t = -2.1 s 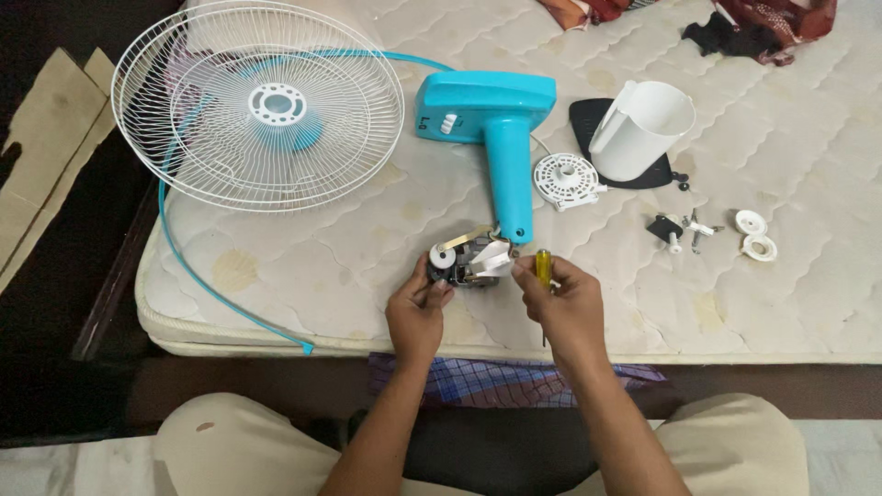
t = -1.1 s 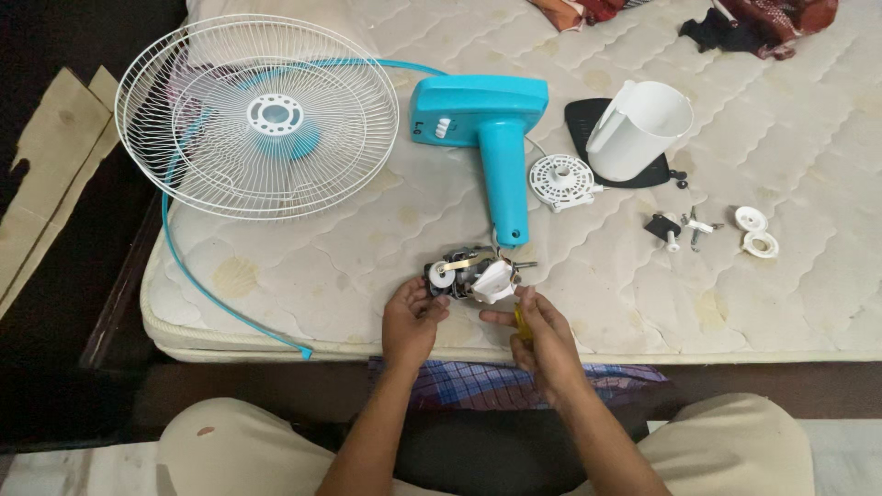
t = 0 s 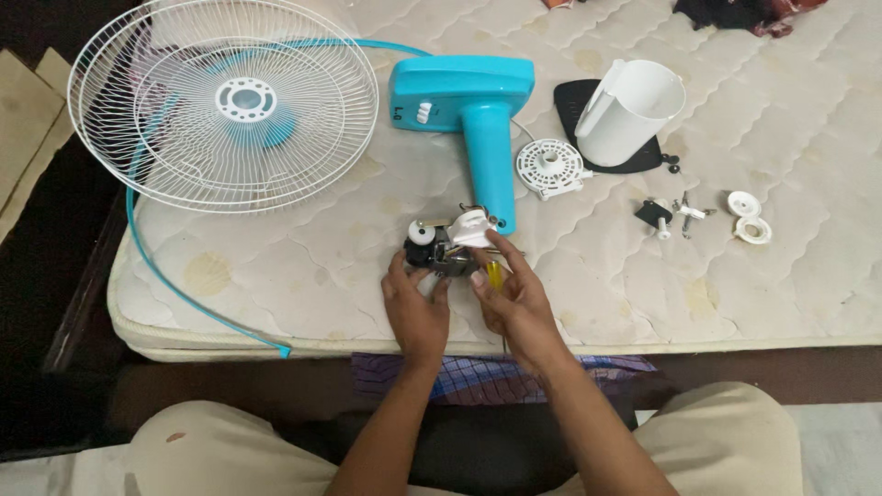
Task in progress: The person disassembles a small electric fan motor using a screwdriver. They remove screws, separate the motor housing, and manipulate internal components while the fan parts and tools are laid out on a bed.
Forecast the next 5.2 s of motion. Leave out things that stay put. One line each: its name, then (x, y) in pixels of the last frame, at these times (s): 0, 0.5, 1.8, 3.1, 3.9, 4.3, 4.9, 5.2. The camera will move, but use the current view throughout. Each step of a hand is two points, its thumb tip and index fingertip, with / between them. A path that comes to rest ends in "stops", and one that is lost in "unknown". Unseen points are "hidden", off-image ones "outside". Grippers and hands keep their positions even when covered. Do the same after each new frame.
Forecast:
yellow-handled screwdriver: (495, 281) (514, 287) (660, 277) (685, 257) (634, 299) (583, 324) hidden hidden
left hand: (445, 283)/(401, 251) (439, 288)/(403, 268) (621, 285)/(613, 274) (633, 265)/(617, 241) (607, 291)/(608, 289) (563, 322)/(570, 295) (462, 301)/(539, 330) (501, 366)/(509, 369)
right hand: (474, 280)/(487, 233) (491, 291)/(495, 244) (641, 266)/(638, 280) (670, 251)/(671, 231) (625, 272)/(614, 267) (575, 331)/(570, 331) (514, 416)/(534, 418) (500, 451)/(503, 441)

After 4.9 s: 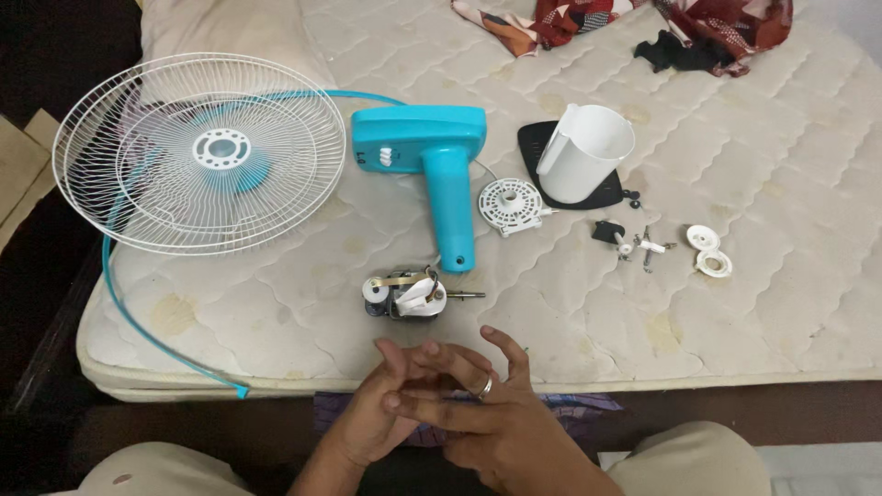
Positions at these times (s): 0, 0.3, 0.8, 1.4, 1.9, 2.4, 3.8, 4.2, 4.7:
yellow-handled screwdriver: hidden hidden hidden (481, 340) (417, 285) (386, 253) (371, 277) stops
left hand: (388, 341)/(468, 368) (431, 405)/(445, 407) (409, 430)/(418, 415) (365, 314)/(357, 282) (362, 303)/(360, 288) (358, 296)/(358, 279) (362, 292)/(369, 279) stops
right hand: (442, 456)/(462, 458) (430, 494)/(434, 482) (403, 486)/(386, 489) (455, 331)/(460, 325) (400, 267)/(401, 268) (379, 248)/(388, 247) (368, 261)/(377, 267) (365, 269)/(376, 269) (371, 273)/(378, 272)

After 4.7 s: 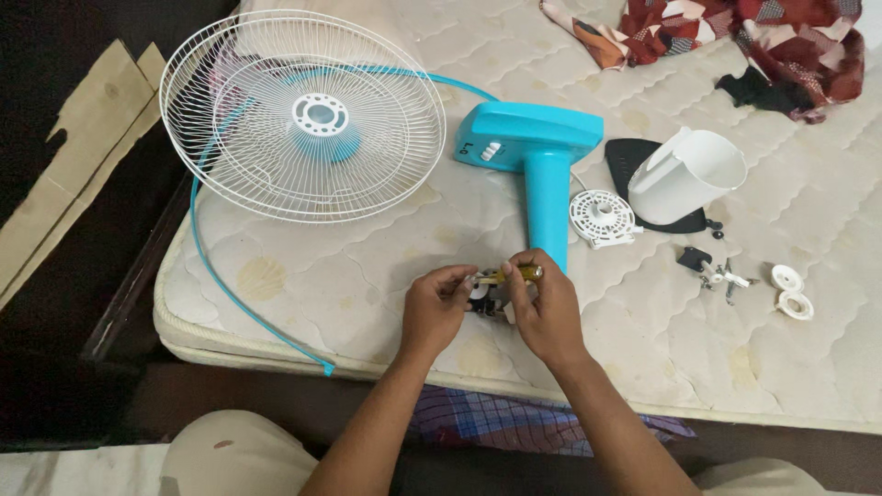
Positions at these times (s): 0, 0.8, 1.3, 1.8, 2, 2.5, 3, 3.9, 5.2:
yellow-handled screwdriver: (507, 274) (503, 270) (492, 259) (487, 264) (487, 265) (494, 261) (493, 263) (489, 264) (491, 256)
right hand: (508, 266)/(512, 266) (492, 273)/(515, 254) (487, 259)/(503, 228) (493, 258)/(496, 237) (499, 259)/(492, 234) (499, 250)/(509, 226) (498, 251)/(513, 233) (502, 255)/(500, 233) (501, 255)/(502, 223)

